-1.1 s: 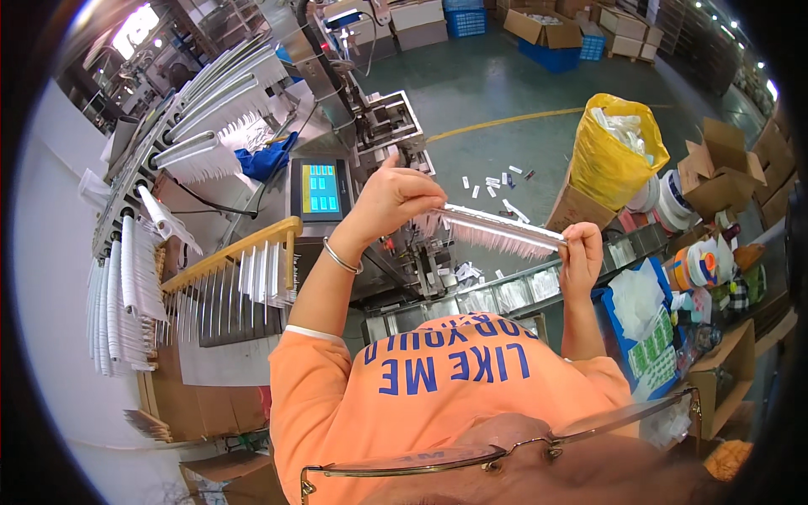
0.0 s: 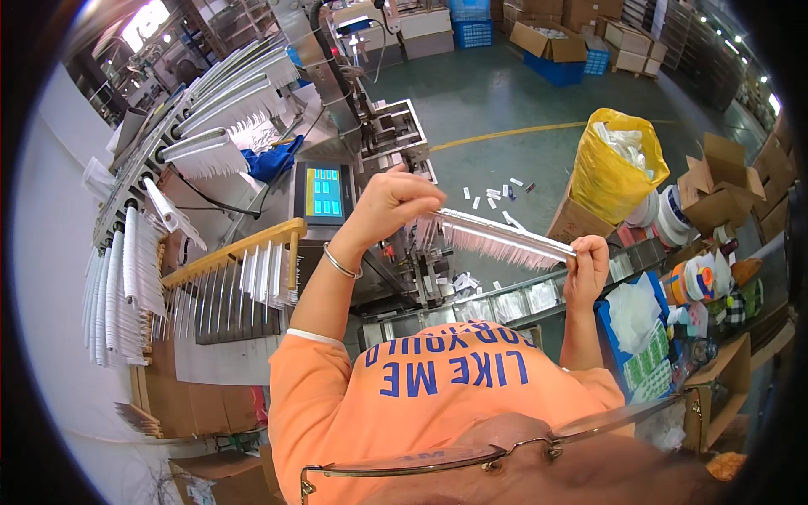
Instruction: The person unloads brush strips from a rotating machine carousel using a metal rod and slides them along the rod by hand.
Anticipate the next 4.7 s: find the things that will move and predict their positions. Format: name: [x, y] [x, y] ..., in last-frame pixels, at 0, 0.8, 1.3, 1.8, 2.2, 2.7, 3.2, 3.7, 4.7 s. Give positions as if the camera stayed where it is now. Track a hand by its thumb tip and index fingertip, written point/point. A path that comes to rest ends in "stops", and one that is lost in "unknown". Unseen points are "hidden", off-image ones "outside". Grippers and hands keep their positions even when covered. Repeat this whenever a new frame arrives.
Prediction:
metal rod with white brush strips: [501, 237] [502, 227] [506, 217] [505, 226] [501, 235] [498, 232] [502, 229] [505, 224] [457, 193]
left hand: [429, 205]/[436, 199] [407, 182]/[420, 178] [417, 195]/[432, 183] [416, 201]/[422, 202] [410, 201]/[413, 207] [405, 200]/[408, 204] [396, 183]/[404, 172] [427, 201]/[436, 200] [401, 216]/[402, 211]
right hand: [582, 245]/[580, 247] [593, 242]/[592, 244] [600, 229]/[599, 230] [598, 223]/[597, 227] [592, 225]/[592, 229] [590, 224]/[589, 226] [590, 224]/[590, 226] [598, 212]/[596, 211] [520, 136]/[512, 144]

